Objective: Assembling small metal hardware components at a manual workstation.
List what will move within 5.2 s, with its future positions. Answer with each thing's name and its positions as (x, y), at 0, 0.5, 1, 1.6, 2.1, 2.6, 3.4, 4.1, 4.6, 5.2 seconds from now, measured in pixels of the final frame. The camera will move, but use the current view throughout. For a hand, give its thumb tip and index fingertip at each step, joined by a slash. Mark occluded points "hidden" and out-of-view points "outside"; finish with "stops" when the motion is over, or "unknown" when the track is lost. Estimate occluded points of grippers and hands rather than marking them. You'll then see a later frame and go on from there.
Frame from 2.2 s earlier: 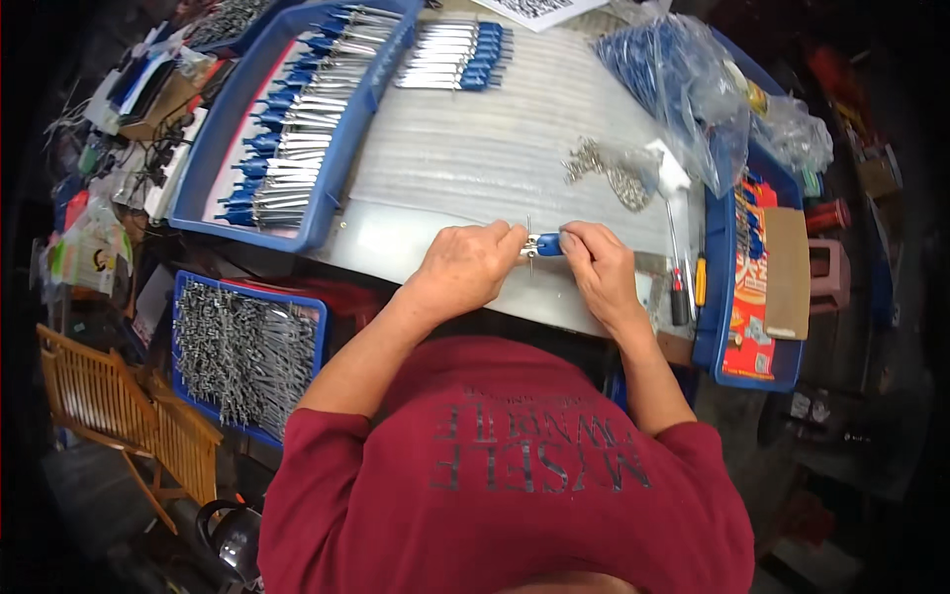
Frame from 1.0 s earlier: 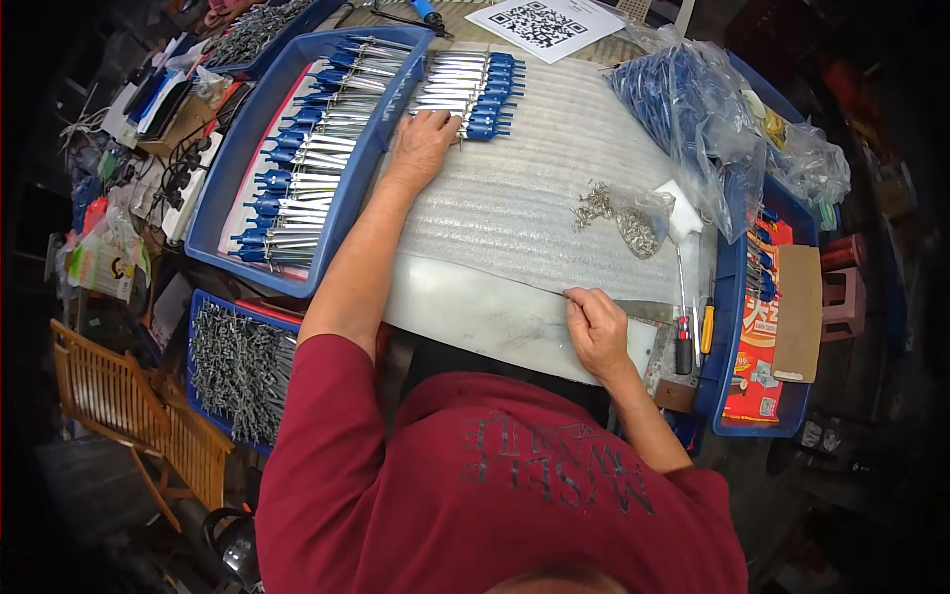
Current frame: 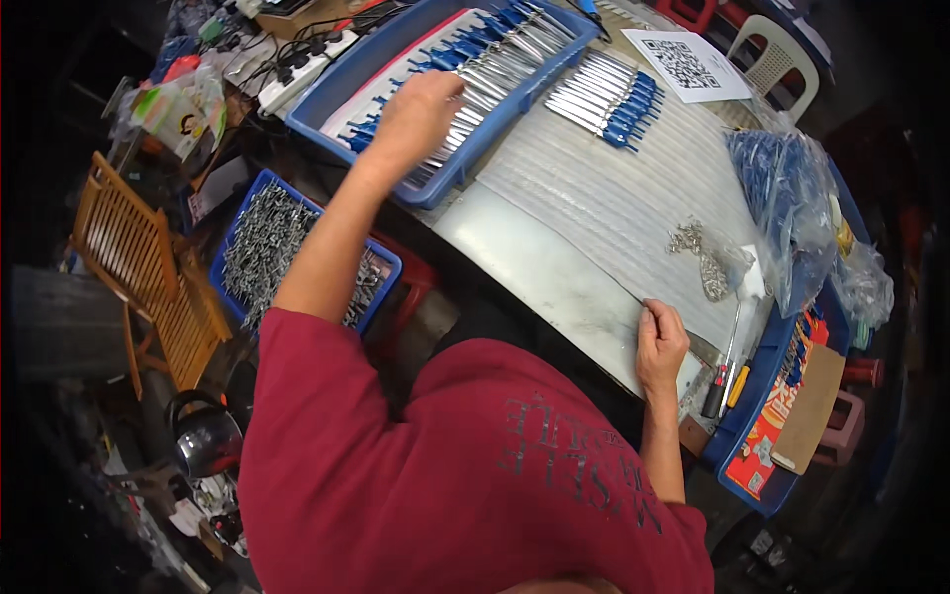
metal compass legs with cross screw: hidden hidden hidden hidden hidden hidden (450, 238) (602, 284) (611, 289) (608, 304)
left hand: (458, 106)/(458, 92) (368, 92)/(358, 82) (264, 258)/(259, 253) (289, 272)/(278, 261) (296, 251)/(286, 239) (280, 250)/(281, 248) (420, 198)/(428, 195) (598, 244)/(609, 235) (610, 270)/(618, 263) (613, 285)/(628, 275)

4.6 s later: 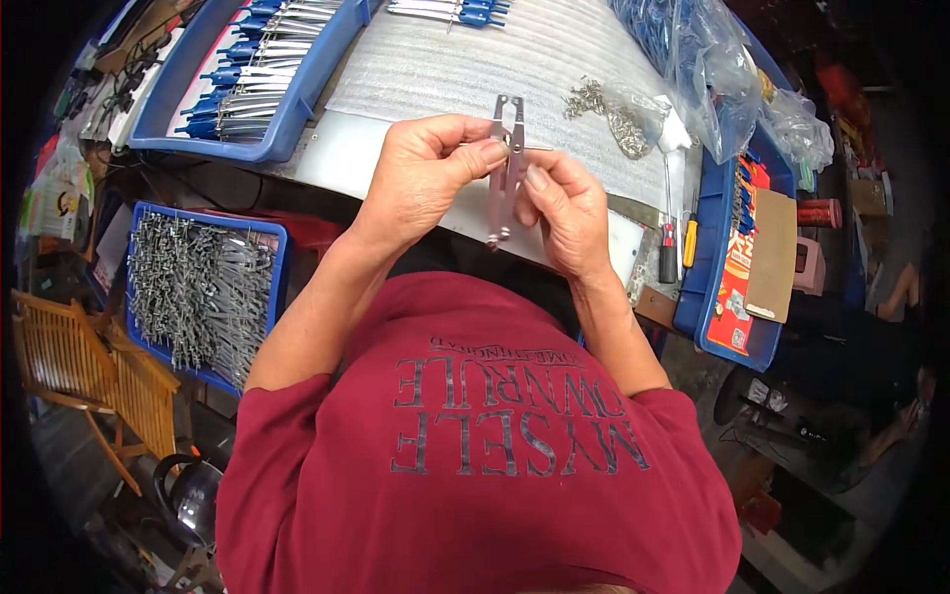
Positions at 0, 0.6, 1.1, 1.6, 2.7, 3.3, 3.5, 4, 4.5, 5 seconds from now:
metal compass legs with cross screw: (506, 168) (508, 186) (513, 188) (506, 193) (517, 197) (516, 205) (516, 203) (508, 202) (511, 207) (516, 199)
left hand: (497, 145)/(506, 137) (505, 161)/(522, 147) (507, 167)/(512, 160) (500, 177)/(508, 168) (509, 178)/(517, 170) (512, 190)/(515, 182) (515, 186)/(519, 180) (502, 182)/(508, 178) (507, 190)/(513, 188) (511, 180)/(516, 179)
right hand: (526, 172)/(498, 165) (529, 170)/(522, 161) (536, 167)/(526, 166) (526, 179)/(521, 172) (538, 183)/(533, 177) (532, 192)/(528, 187) (533, 190)/(529, 187) (532, 184)/(523, 187) (528, 190)/(526, 194) (534, 181)/(529, 188)

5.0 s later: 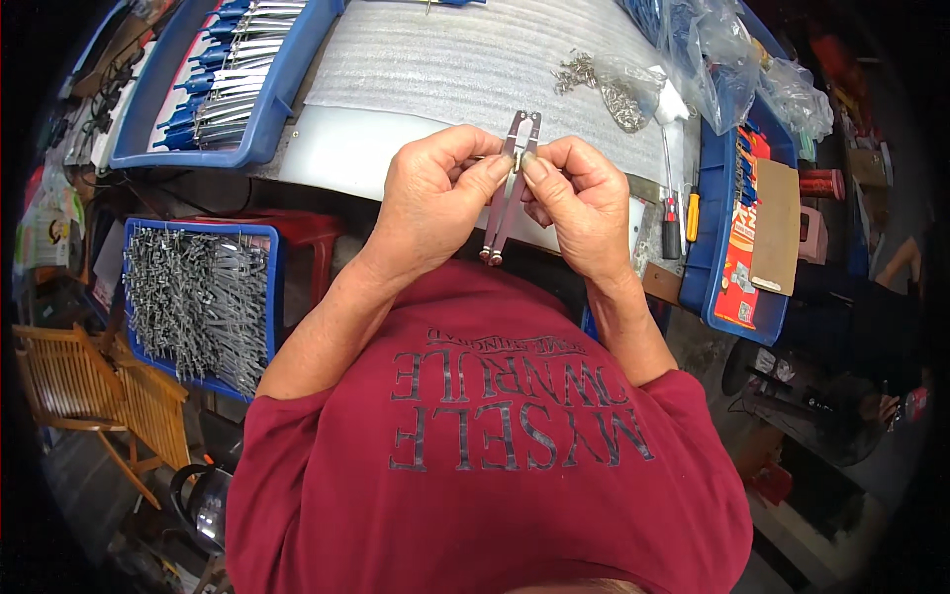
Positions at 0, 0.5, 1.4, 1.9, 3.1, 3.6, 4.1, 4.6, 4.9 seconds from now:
metal compass legs with cross screw: (511, 183) (506, 190) (510, 200) (515, 205) (516, 197) (514, 199) (515, 194) (512, 190) (517, 178)
left hand: (504, 163)/(510, 161) (502, 169)/(507, 170) (504, 182)/(507, 181) (506, 188)/(506, 186) (509, 176)/(516, 175) (511, 179)/(515, 177) (516, 170)/(522, 168) stops
right hand: (528, 162)/(524, 170) (539, 150)/(535, 144) (549, 137)/(531, 142) (544, 138)/(533, 142) (547, 146)/(540, 148) (549, 147)/(540, 145) (547, 134)/(541, 132) (555, 121)/(551, 120) (559, 117)/(554, 120)

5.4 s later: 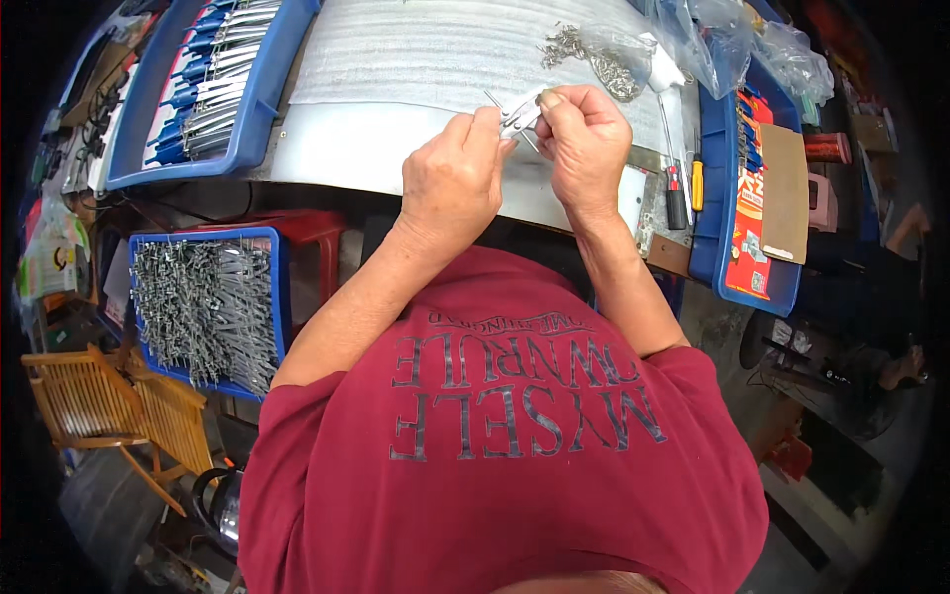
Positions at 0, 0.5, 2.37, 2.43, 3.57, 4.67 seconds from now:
metal compass legs with cross screw: (502, 129) (502, 131) (507, 175) (508, 175) (507, 184) (499, 158)
left hand: (508, 147)/(494, 129) (503, 151)/(495, 120) (495, 186)/(489, 179) (495, 184)/(490, 178) (488, 194)/(492, 180) (495, 178)/(493, 153)
right hand: (545, 93)/(543, 103) (561, 107)/(550, 110) (533, 172)/(535, 174) (533, 171)/(535, 173) (527, 178)/(531, 182) (579, 147)/(557, 153)

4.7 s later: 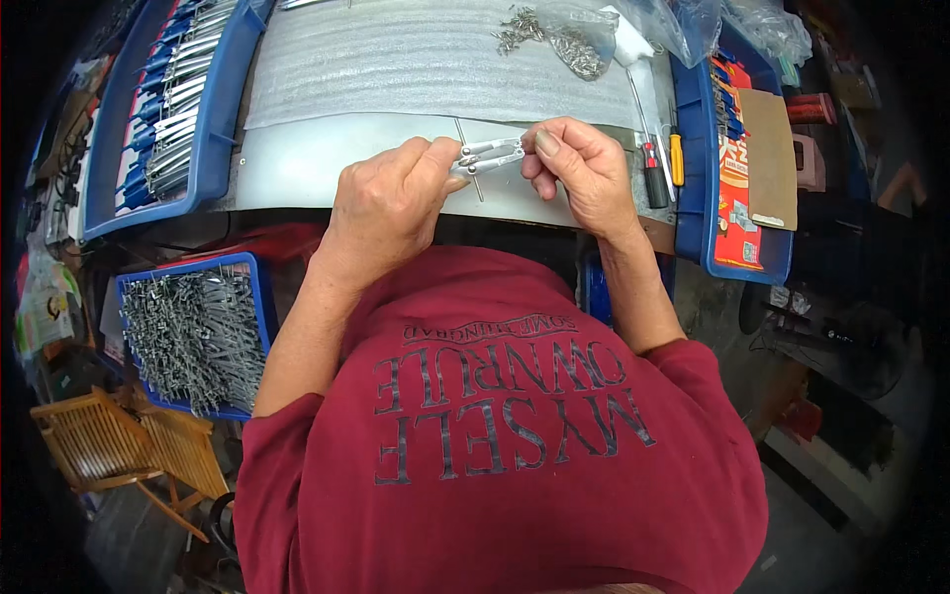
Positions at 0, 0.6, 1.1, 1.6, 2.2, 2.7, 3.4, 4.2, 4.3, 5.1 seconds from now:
metal compass legs with cross screw: (459, 159) (464, 156) (468, 128) (455, 132) (454, 138) (458, 129) (476, 132) (479, 165) stops
blue plastic compass head: hidden hidden hidden hidden hidden outside (638, 66) (562, 149) (560, 148) (537, 157)
left hand: (456, 180)/(451, 155) (459, 173)/(454, 152) (456, 145)/(465, 118) (446, 147)/(450, 128) (444, 154)/(449, 125) (449, 146)/(453, 125) (469, 150)/(470, 123) (472, 184)/(469, 157) (470, 184)/(467, 158) (475, 190)/(469, 164)
right hand: (542, 136)/(520, 145) (516, 141)/(515, 153) (588, 63)/(589, 77) (641, 1)/outside outside (639, 3)/(647, 1) (645, 52)/(628, 43) (584, 116)/(583, 112) (587, 117)/(586, 119) (562, 128)/(568, 140)

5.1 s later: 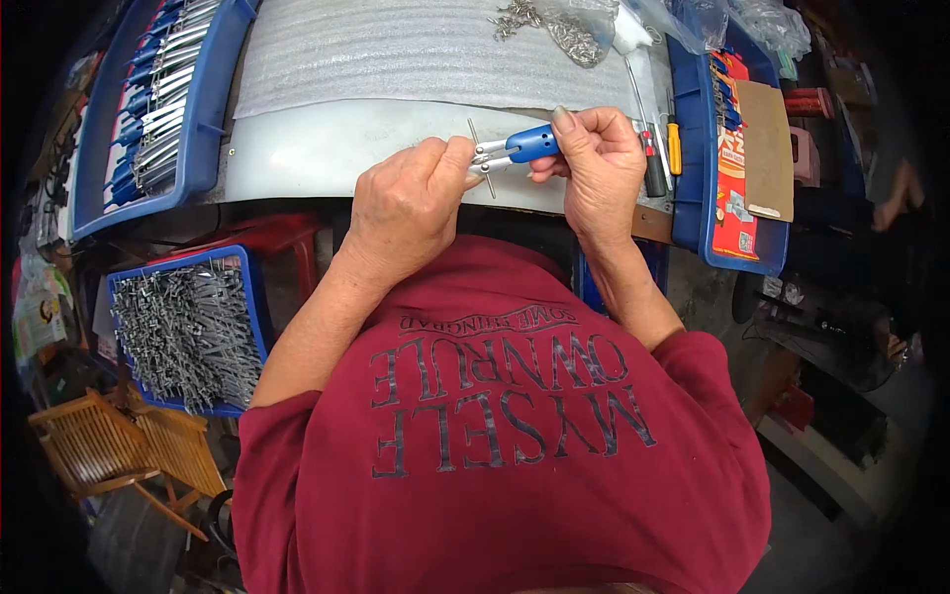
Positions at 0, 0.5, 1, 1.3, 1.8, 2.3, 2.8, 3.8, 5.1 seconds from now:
blue plastic compass head: (534, 144) (537, 149) (521, 148) (514, 148) (521, 161) (522, 166) (520, 164) (523, 163) (520, 152)
right hand: (561, 114)/(567, 126) (564, 120)/(572, 132) (548, 120)/(553, 131) (518, 170)/(517, 120) (520, 183)/(509, 144) (518, 188)/(509, 147) (518, 193)/(516, 143) (525, 187)/(528, 144) (520, 183)/(519, 124)

